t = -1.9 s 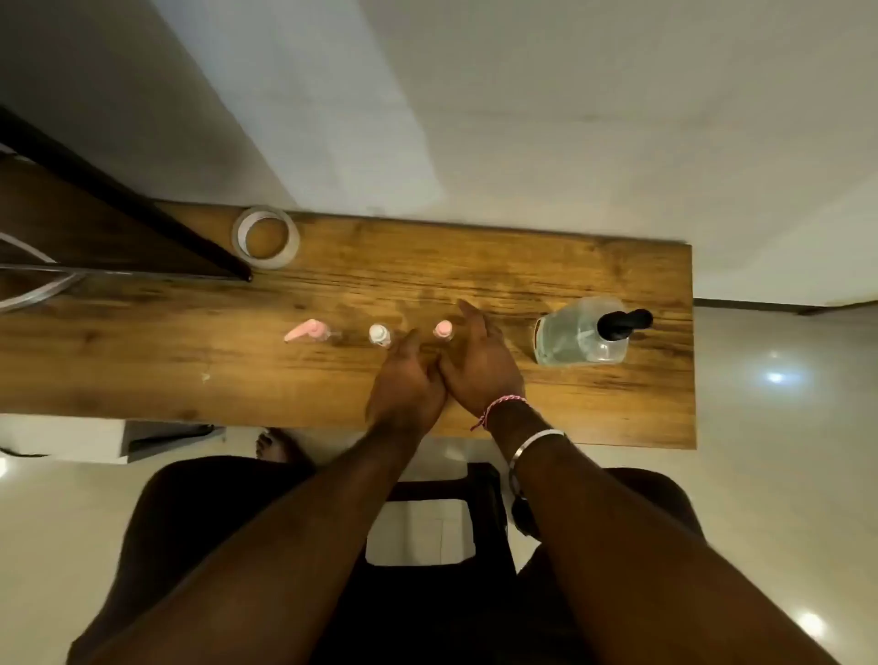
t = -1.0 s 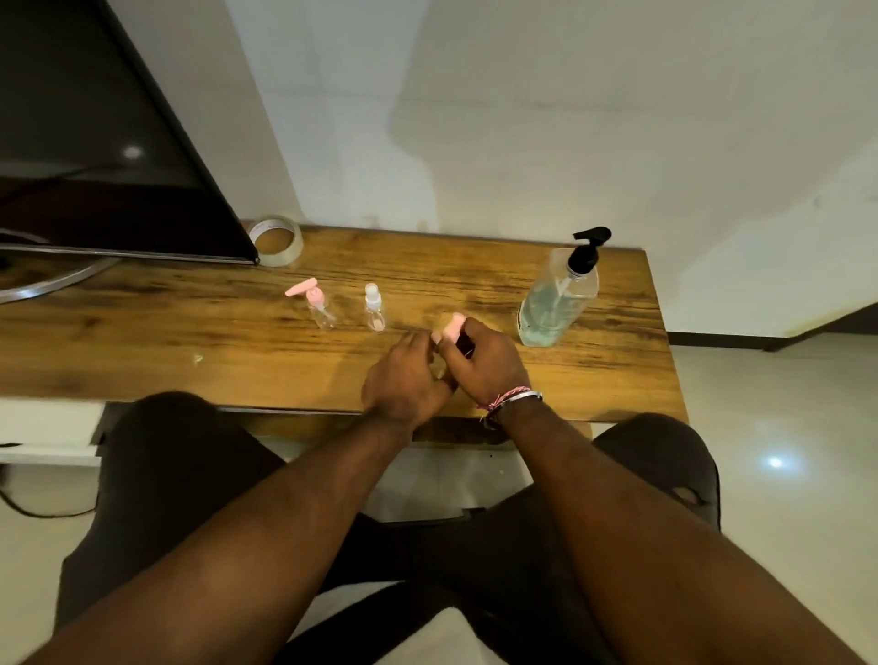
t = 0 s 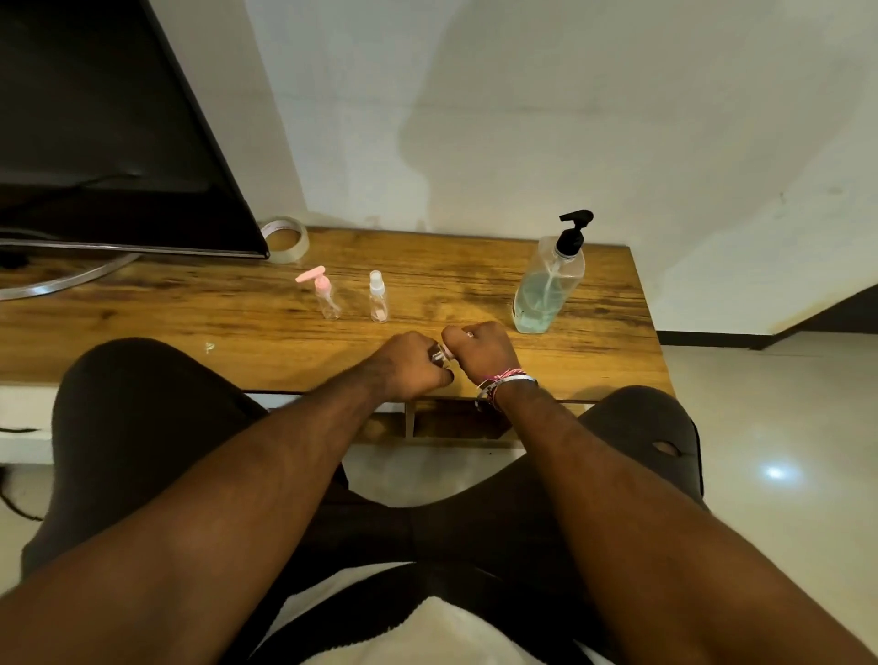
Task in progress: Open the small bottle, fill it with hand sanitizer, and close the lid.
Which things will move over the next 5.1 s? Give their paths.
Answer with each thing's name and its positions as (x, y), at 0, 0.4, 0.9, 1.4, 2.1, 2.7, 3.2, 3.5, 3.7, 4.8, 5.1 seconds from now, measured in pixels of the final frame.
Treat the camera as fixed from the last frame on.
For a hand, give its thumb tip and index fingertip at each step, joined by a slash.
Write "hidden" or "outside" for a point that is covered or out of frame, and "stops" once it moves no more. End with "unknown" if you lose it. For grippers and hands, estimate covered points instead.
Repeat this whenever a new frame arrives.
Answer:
small clear plastic bottle: (435, 355) (431, 342) (439, 331) (439, 315) (441, 311) (423, 307) (431, 317) (433, 318) (434, 319) (483, 251) (520, 233)
pink spray cap with dip tube: (456, 320) (457, 326) (462, 317) (463, 290) (472, 277) (484, 265) (470, 330) (466, 334) stops
left hand: (445, 377)/(434, 377) (443, 361)/(440, 358) (448, 342)/(441, 338) (452, 327)/(451, 321) (454, 319)/(449, 321) (457, 306)/(435, 320) (455, 319)/(435, 321) (456, 318)/(437, 321) (456, 322)/(439, 321) (503, 268)/(485, 258) (533, 248)/(518, 231)
right hand: (447, 336)/(458, 360) (441, 333)/(450, 338) (450, 268)/(447, 307) (447, 299)/(454, 299) (454, 280)/(463, 286) (475, 278)/(479, 265) (468, 340)/(463, 322) (462, 339)/(461, 318) (457, 331)/(462, 315) (512, 208)/(498, 190) (571, 160)/(560, 150)

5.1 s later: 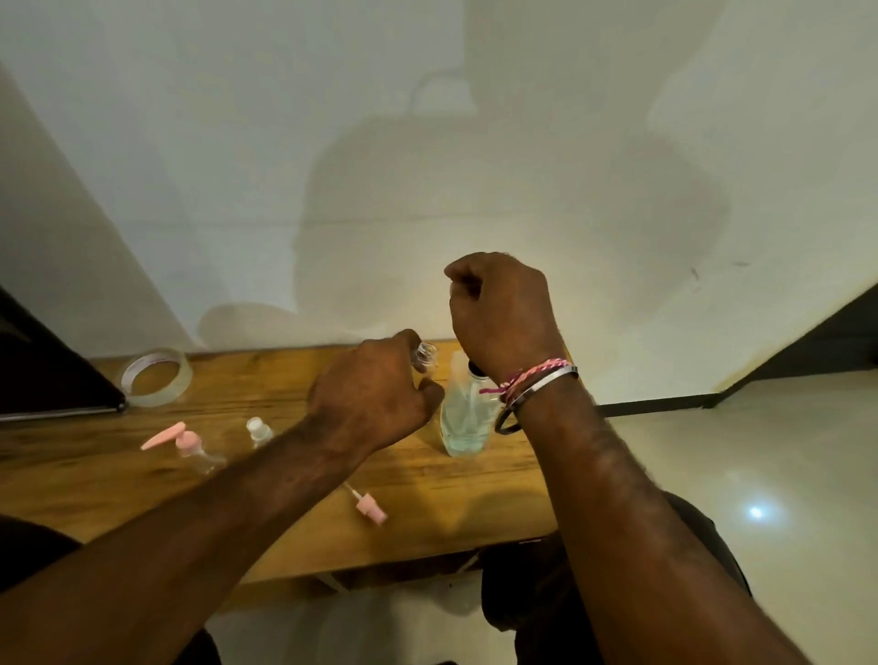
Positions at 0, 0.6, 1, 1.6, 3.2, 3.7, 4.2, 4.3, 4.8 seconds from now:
small clear plastic bottle: (423, 358) (449, 355) (462, 357) (457, 356) (458, 353) (456, 348) (459, 352) stops
left hand: (439, 375)/(421, 355) (455, 369)/(444, 346) (456, 363)/(460, 334) (454, 367)/(454, 351) (459, 363)/(458, 351) (463, 365)/(456, 344) (456, 367)/(456, 355) stops
right hand: (462, 279)/(450, 266) (475, 294)/(454, 324) (470, 317)/(461, 332) (476, 298)/(456, 334) (480, 314)/(473, 315) unknown

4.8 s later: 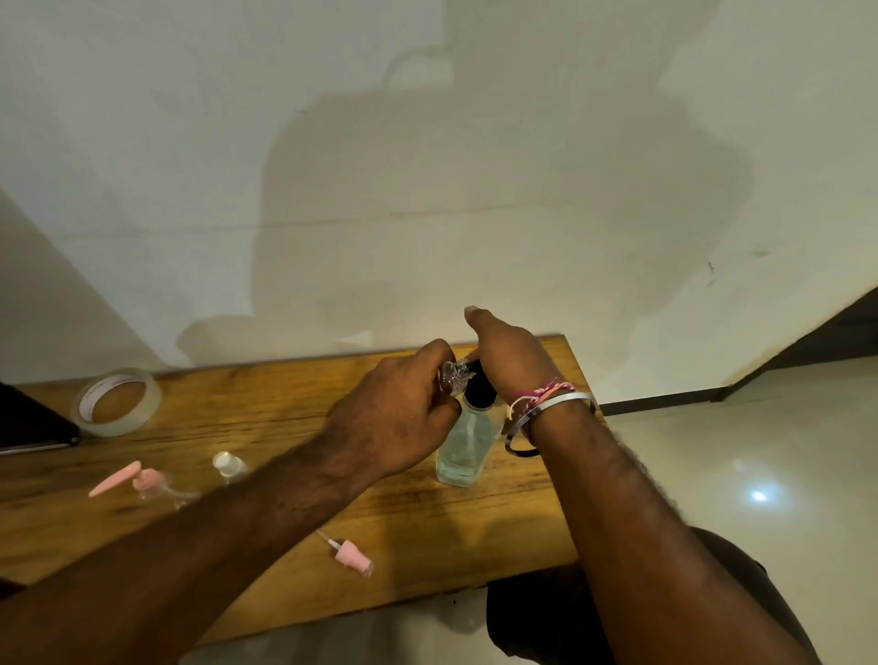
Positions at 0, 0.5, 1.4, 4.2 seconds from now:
right hand: (470, 336)/(471, 325) (477, 320)/(470, 322) (459, 290)/(454, 357) (485, 337)/(480, 321)

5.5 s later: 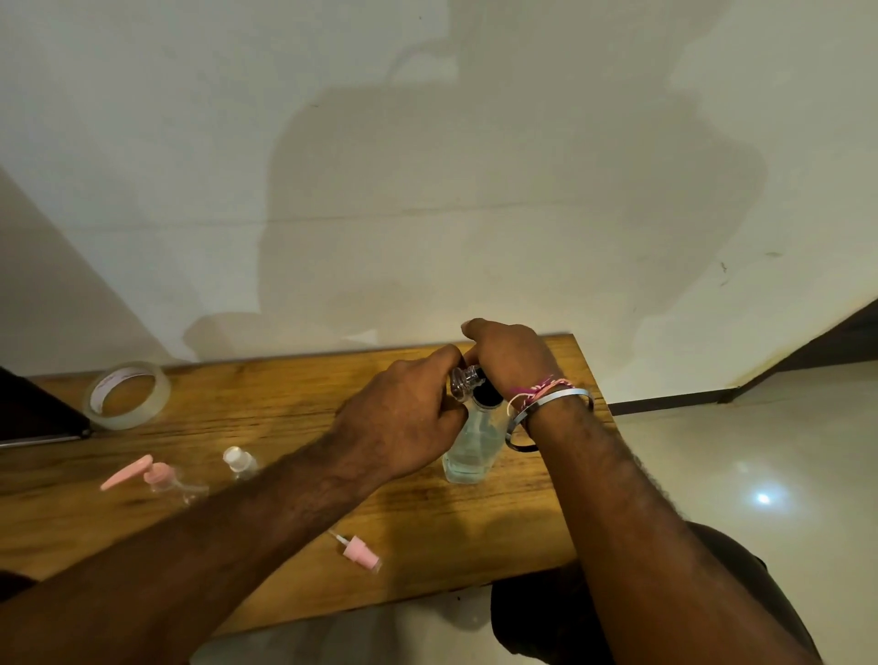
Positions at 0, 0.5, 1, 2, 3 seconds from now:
left hand: (459, 402)/(459, 384) (456, 395)/(469, 366) (454, 402)/(457, 384) (454, 399)/(459, 378) (455, 393)/(461, 374)
right hand: (480, 344)/(480, 328) (468, 286)/(454, 340) (474, 347)/(471, 337) (480, 319)/(470, 321) (458, 303)/(452, 347)

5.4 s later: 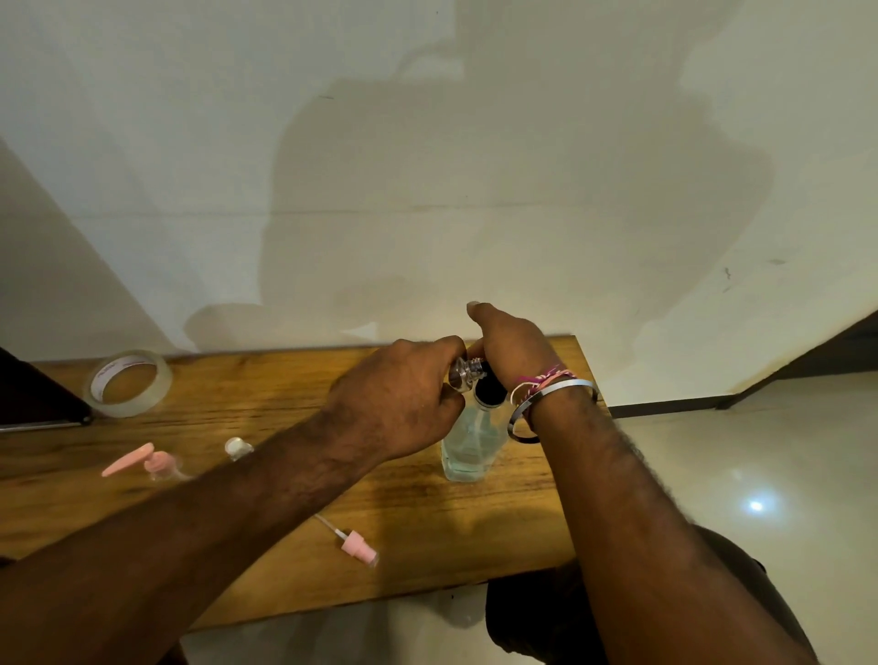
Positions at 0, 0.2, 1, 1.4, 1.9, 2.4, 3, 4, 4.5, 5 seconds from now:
small clear plastic bottle: (462, 373) (463, 375) (466, 367) (462, 374) (457, 371) (455, 373) (460, 370) (443, 387) (458, 376) (445, 382)
left hand: (458, 385)/(462, 364) (458, 388)/(460, 373) (461, 378)/(474, 342) (462, 388)/(467, 360) (455, 383)/(461, 358) (455, 389)/(458, 371) (459, 383)/(471, 342) (476, 400)/(458, 368) (479, 392)/(472, 357) (469, 395)/(465, 363)
right hand: (489, 324)/(479, 315) (480, 349)/(487, 318) (473, 280)/(454, 341) (478, 304)/(473, 334) (478, 280)/(454, 346) (466, 290)/(467, 344) (476, 270)/(453, 336) (462, 286)/(448, 350) (470, 287)/(455, 339) (471, 341)/(470, 343)

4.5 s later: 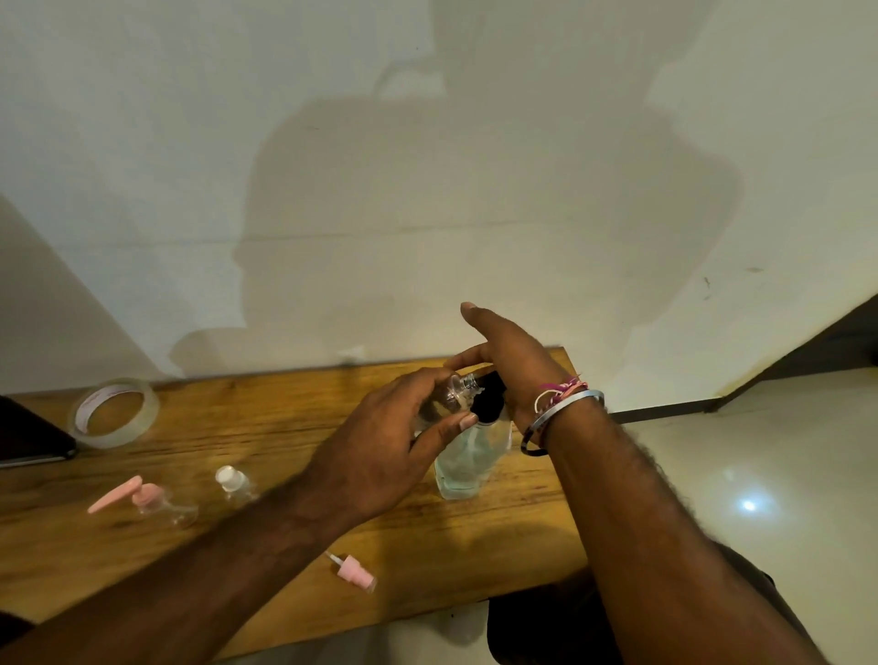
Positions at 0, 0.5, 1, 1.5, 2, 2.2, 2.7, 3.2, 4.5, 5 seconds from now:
right hand: (459, 307)/(446, 358) (462, 359)/(461, 360) (467, 301)/(453, 340) (460, 333)/(446, 361) (469, 309)/(447, 367) (470, 295)/(464, 311) (467, 347)/(463, 355) (473, 353)/(471, 343) (454, 313)/(453, 357) (462, 303)/(446, 365)

